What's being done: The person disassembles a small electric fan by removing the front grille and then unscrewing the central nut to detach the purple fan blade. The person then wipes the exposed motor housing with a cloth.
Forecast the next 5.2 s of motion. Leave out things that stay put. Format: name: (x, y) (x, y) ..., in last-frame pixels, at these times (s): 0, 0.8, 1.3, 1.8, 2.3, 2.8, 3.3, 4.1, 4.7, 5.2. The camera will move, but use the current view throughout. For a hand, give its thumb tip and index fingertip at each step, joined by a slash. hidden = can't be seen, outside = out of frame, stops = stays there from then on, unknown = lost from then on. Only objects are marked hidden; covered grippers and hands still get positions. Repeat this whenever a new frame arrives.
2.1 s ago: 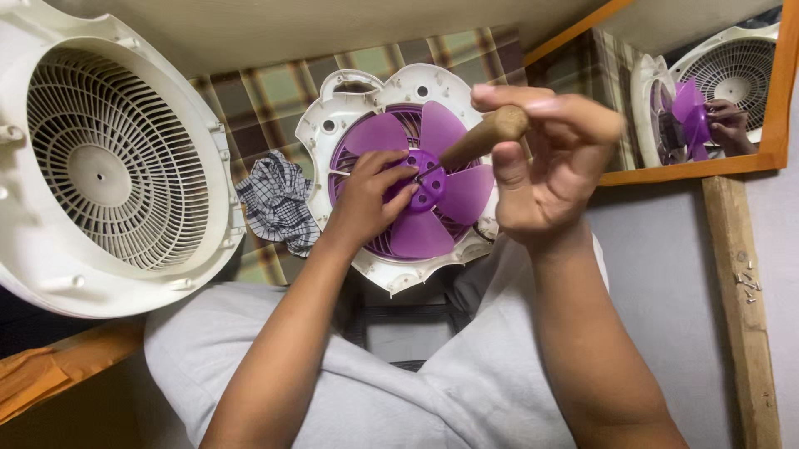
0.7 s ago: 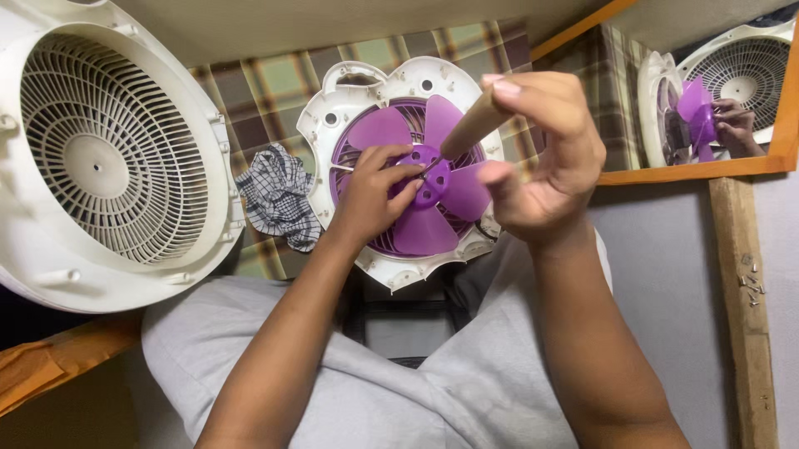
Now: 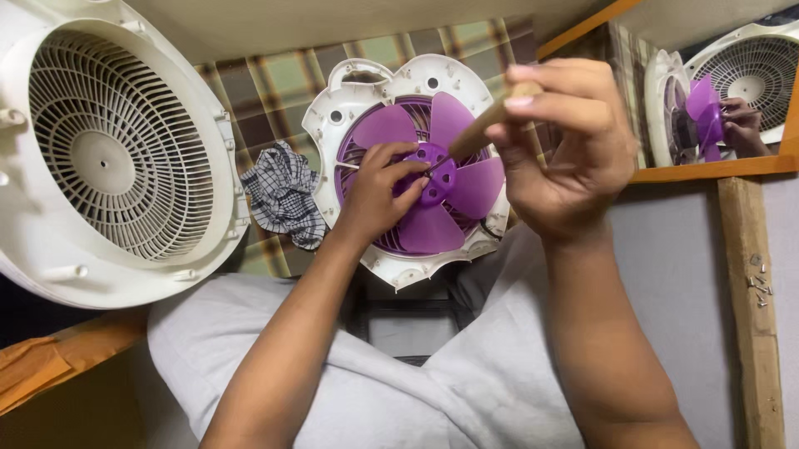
right hand: (482, 135)/(531, 90) (455, 165)/(506, 114) (468, 173)/(531, 101) (472, 155)/(533, 102) (471, 142)/(526, 103) (459, 148)/(502, 113) (481, 137)/(521, 105) (485, 124)/(521, 98) (508, 113)/(540, 87) (509, 116)/(537, 78)

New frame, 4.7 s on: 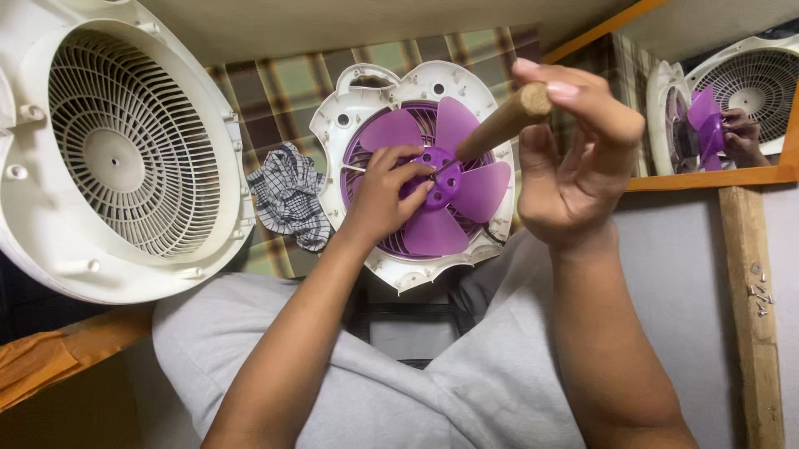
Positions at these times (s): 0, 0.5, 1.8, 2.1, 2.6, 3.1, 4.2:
wooden-handled screwdriver: (476, 142) (480, 136) (486, 143) (486, 156) (485, 146) (482, 145) (491, 145)
right hand: (516, 117)/(548, 93) (517, 120)/(545, 84) (538, 122)/(587, 85) (517, 142)/(581, 112) (497, 133)/(551, 95) (505, 138)/(555, 101) (527, 131)/(578, 103)

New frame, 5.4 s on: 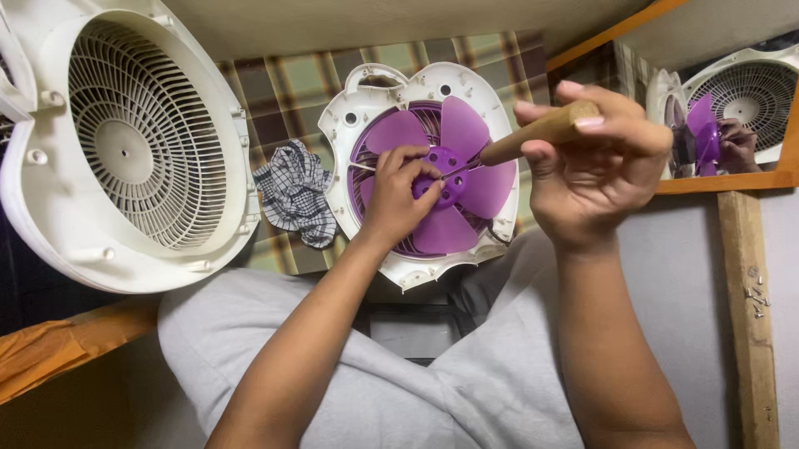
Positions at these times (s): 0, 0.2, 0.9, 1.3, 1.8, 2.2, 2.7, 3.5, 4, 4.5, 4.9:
wooden-handled screwdriver: (502, 150) (501, 147) (491, 154) (491, 156) (494, 155) (490, 155) (497, 153) (495, 149) (486, 153) (479, 154) (480, 160)
right hand: (529, 150)/(600, 111) (541, 137)/(585, 102) (509, 154)/(573, 119) (492, 188)/(566, 125) (507, 179)/(566, 123) (515, 151)/(559, 116) (529, 149)/(579, 115) (529, 139)/(575, 105) (508, 152)/(563, 108) (492, 154)/(544, 126) (484, 173)/(547, 143)

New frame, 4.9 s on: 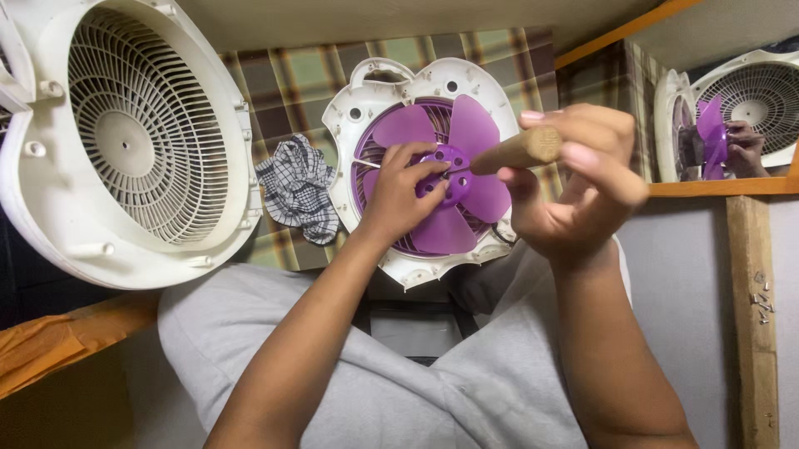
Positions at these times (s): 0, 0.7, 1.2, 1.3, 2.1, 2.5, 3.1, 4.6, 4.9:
wooden-handled screwdriver: (489, 158) (495, 159) (492, 164) (490, 165) (495, 163) (507, 158) (564, 128) (520, 150) (520, 150)
purple fan blade: (443, 175) (443, 175) (443, 174) (443, 174) (444, 175) (444, 176) (441, 177) (434, 161) (434, 161)
small metal nut: (446, 175) (445, 176) (446, 175) (446, 176) (447, 178) (445, 173) hidden (435, 191) (438, 195)
left hand: (443, 186)/(445, 168) (442, 187)/(445, 168) (442, 187)/(445, 168) (442, 187)/(445, 168) (443, 184)/(441, 177) (443, 181)/(440, 170) (436, 172)/(437, 161) (424, 194)/(428, 184) (432, 205)/(433, 195)
right hand: (494, 172)/(560, 143) (516, 160)/(564, 130) (506, 180)/(550, 144) (489, 183)/(545, 145) (526, 163)/(565, 125) (555, 158)/(604, 117) (650, 106)/(718, 59) (461, 188)/(461, 173) (446, 203)/(441, 189)

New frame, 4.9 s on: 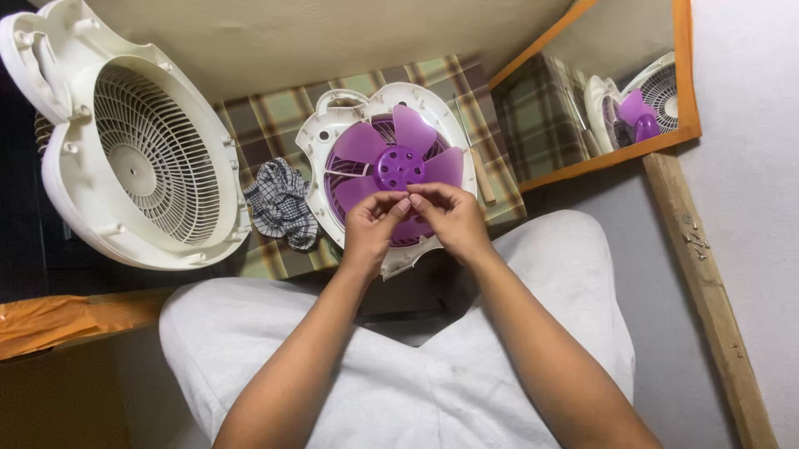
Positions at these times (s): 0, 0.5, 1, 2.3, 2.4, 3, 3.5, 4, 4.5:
left hand: (405, 204)/(405, 197) (405, 202)/(404, 198) (405, 204)/(407, 196) (577, 220)/(605, 227) (603, 226)/(621, 234) (650, 248)/(644, 256) (653, 246)/(649, 253) (659, 244)/(653, 252) (650, 244)/(647, 248)
right hand: (414, 199)/(410, 189) (418, 200)/(410, 194) (425, 200)/(411, 195) (628, 254)/(617, 243) (644, 259)/(641, 251) (706, 270)/(702, 253) (698, 280)/(697, 260) (701, 270)/(714, 261) (687, 283)/(700, 271)

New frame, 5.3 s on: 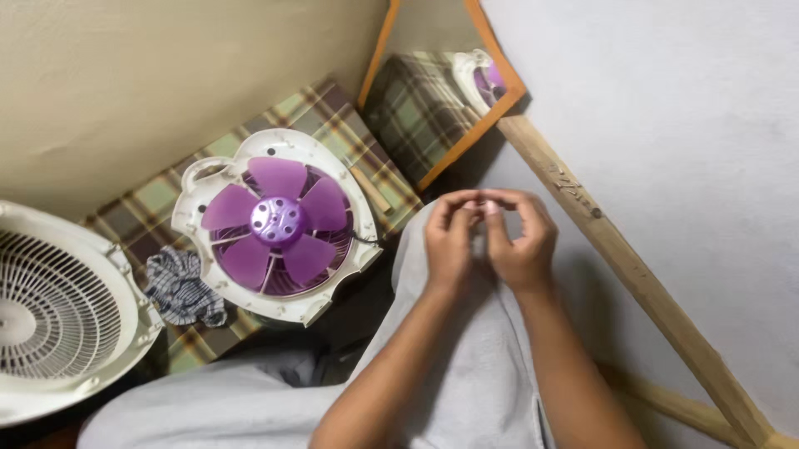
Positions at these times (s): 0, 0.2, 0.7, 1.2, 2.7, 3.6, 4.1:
purple fan blade: (277, 221) (277, 221) (277, 221) (268, 220) (87, 259) stops
left hand: (470, 203)/(476, 194) (359, 237)/(366, 230) (266, 274)/(255, 277) (244, 258)/(252, 250) (133, 285)/(111, 296) (269, 259)/(236, 239) (269, 251)/(259, 235)
right hand: (492, 203)/(491, 191) (387, 218)/(383, 202) (372, 220)/(380, 199) (338, 219)/(342, 212) (306, 241)/(304, 233) (319, 236)/(322, 211) (306, 247)/(317, 213)

